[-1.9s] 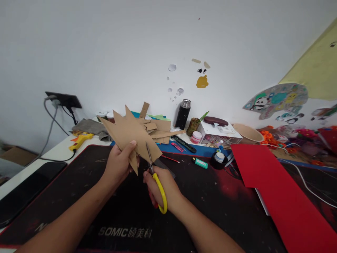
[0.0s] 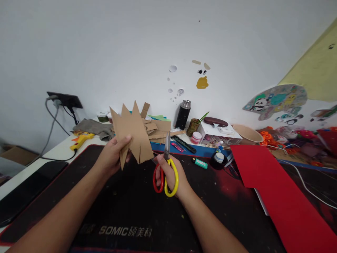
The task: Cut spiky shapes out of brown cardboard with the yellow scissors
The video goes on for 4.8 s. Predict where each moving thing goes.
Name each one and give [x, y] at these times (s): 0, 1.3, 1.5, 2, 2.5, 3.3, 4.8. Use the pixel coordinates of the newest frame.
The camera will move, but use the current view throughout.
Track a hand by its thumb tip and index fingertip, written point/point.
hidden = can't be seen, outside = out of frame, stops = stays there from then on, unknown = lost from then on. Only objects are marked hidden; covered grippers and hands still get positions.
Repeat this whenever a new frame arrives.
spiky brown cardboard piece: [132, 134] [147, 128] [135, 120] [128, 116] [121, 116] [134, 119] [134, 120]
scissors with yellow and red handles: [167, 163] [165, 165] [162, 166] [156, 173] stops
left hand: [135, 136]/[130, 140] [137, 137]/[134, 148] [127, 132]/[128, 142] [120, 131]/[122, 138] [113, 129]/[111, 143] [122, 132]/[124, 143] [123, 133]/[125, 145]
right hand: [157, 152]/[155, 160] [153, 156]/[151, 163] [151, 161]/[148, 162] [142, 181]/[139, 165] [141, 174]/[143, 171] stops

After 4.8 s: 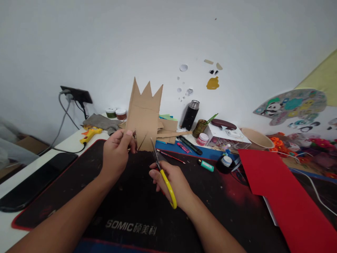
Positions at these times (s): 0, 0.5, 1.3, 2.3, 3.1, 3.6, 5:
right hand: [147, 172]/[149, 170] [147, 171]/[149, 170] [148, 171]/[149, 170] [151, 169]/[153, 175] [154, 168]/[159, 177] [156, 168]/[157, 177] [147, 172]/[151, 175]

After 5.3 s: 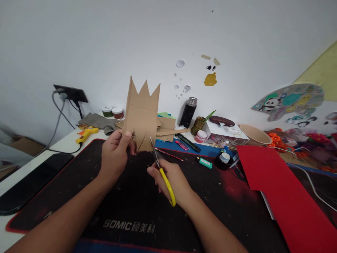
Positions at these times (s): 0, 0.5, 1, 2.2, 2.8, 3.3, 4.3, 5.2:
spiky brown cardboard piece: [142, 117] [142, 119] [142, 120] [140, 119] [139, 118] [141, 119] [145, 124] [147, 125]
left hand: [131, 131]/[132, 141] [131, 132]/[133, 140] [131, 131]/[132, 141] [140, 135]/[133, 134] [141, 135]/[132, 135] [143, 136]/[134, 136] [147, 139]/[139, 139] [148, 140]/[141, 139]
right hand: [146, 169]/[151, 174] [150, 167]/[156, 176] [152, 168]/[155, 176] [141, 174]/[147, 169] [144, 171]/[147, 169] [146, 167]/[148, 170] [149, 165]/[154, 173] [153, 167]/[156, 175]

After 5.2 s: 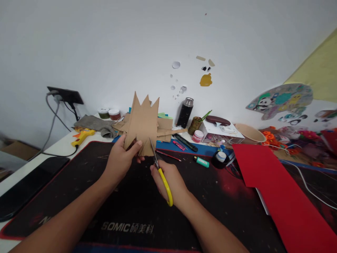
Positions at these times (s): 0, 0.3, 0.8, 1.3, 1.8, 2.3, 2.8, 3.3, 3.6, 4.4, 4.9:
right hand: [150, 167]/[154, 176] [151, 167]/[154, 176] [149, 168]/[151, 176] [141, 172]/[147, 174] [144, 169]/[149, 176] [143, 169]/[147, 174] [146, 167]/[151, 175] [148, 168]/[152, 175] [149, 167]/[152, 176] [145, 170]/[149, 175] [140, 173]/[147, 171]

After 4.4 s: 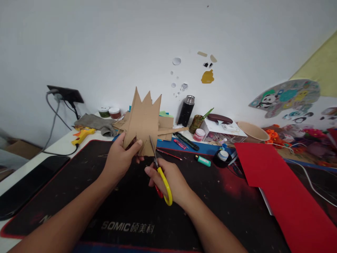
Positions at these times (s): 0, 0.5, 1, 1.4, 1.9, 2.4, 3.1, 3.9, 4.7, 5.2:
right hand: [145, 169]/[150, 174] [141, 172]/[147, 170] [146, 164]/[151, 172] [147, 164]/[153, 172] [150, 165]/[151, 173] [152, 166]/[150, 173] [145, 169]/[150, 174] [145, 167]/[150, 173] [148, 165]/[147, 172] [150, 166]/[148, 173]

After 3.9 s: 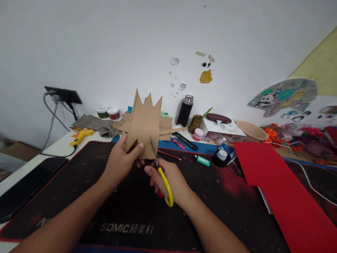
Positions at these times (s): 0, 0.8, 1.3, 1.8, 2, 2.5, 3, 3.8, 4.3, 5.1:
right hand: [144, 168]/[149, 173] [147, 166]/[147, 172] [149, 167]/[148, 174] [142, 170]/[148, 173] [141, 169]/[148, 172] [142, 169]/[148, 172] [137, 177]/[145, 170] [141, 167]/[146, 170] [144, 164]/[149, 173] [145, 166]/[146, 172]

